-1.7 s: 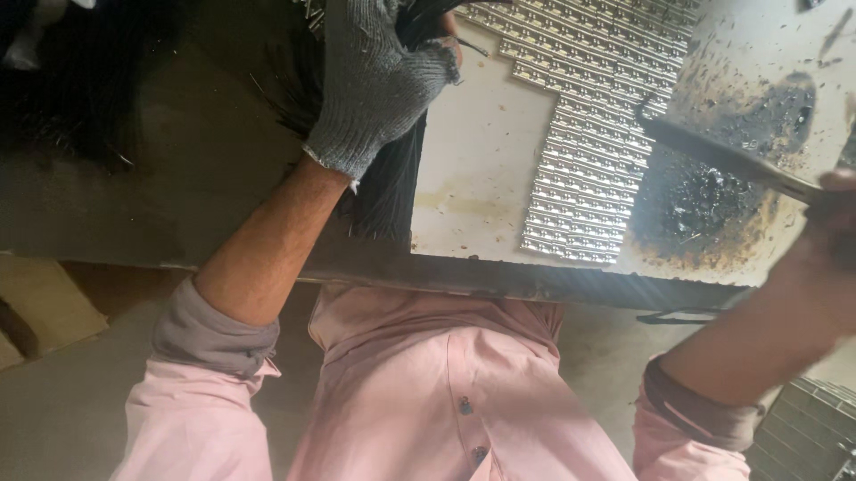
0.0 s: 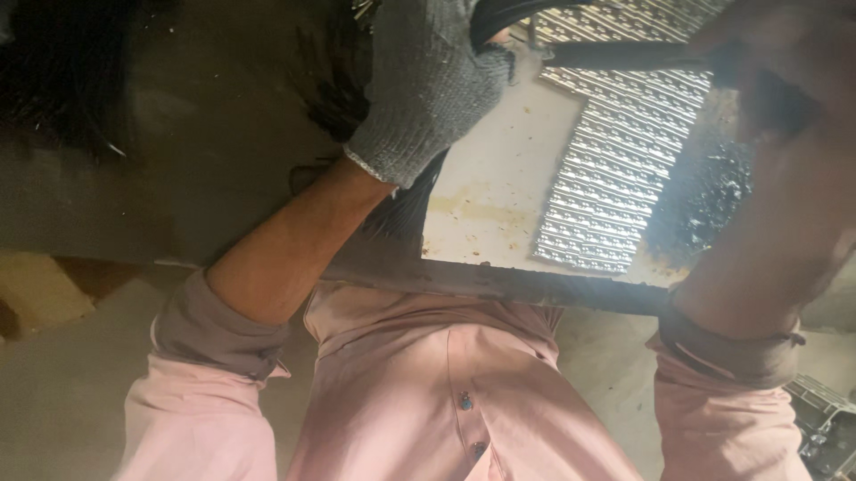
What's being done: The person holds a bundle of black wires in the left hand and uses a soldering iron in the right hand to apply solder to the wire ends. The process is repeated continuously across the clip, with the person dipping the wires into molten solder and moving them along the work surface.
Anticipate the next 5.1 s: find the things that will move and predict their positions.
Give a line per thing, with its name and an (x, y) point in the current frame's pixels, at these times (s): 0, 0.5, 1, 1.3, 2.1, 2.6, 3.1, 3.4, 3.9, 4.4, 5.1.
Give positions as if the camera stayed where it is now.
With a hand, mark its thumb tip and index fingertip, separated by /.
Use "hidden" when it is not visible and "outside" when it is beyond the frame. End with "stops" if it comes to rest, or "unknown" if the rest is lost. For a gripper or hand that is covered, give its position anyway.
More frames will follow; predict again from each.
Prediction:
bundle of black wires: hidden (486, 23) (441, 32) (412, 37) (449, 63) (448, 63) (440, 60) (431, 51) (431, 55) (438, 54) (450, 53)
soldering iron: (689, 56) (789, 186) outside outside outside outside outside outside outside outside outside

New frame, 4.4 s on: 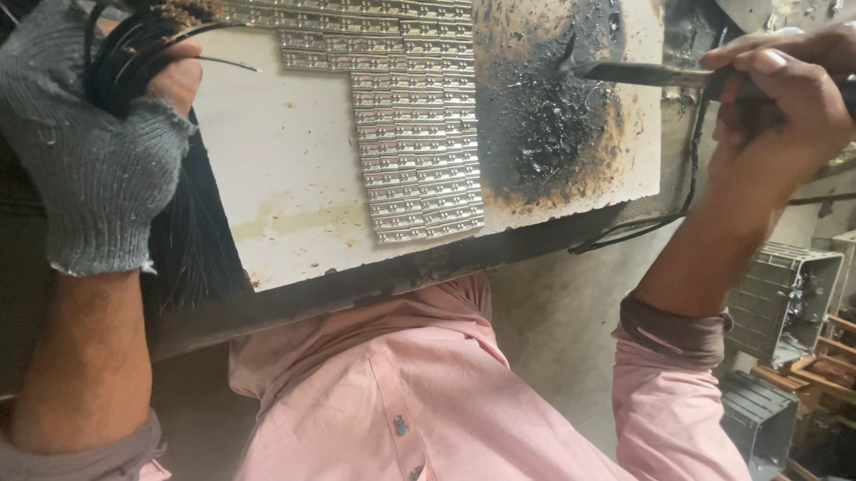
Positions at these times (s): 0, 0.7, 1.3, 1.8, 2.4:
bundle of black wires: (118, 69) (119, 64) (183, 51) (221, 48) (196, 48)
soldering iron: (709, 81) (707, 84) (481, 41) (467, 38) (642, 5)
left hand: (173, 52)/(197, 41) (195, 39)/(186, 33) (225, 2)/(201, 31) (240, 31)/(226, 51) (222, 20)/(204, 51)
right hand: (778, 70)/(755, 79) (779, 80)/(750, 90) (569, 29)/(549, 41) (564, 17)/(545, 31) (651, 48)/(630, 57)

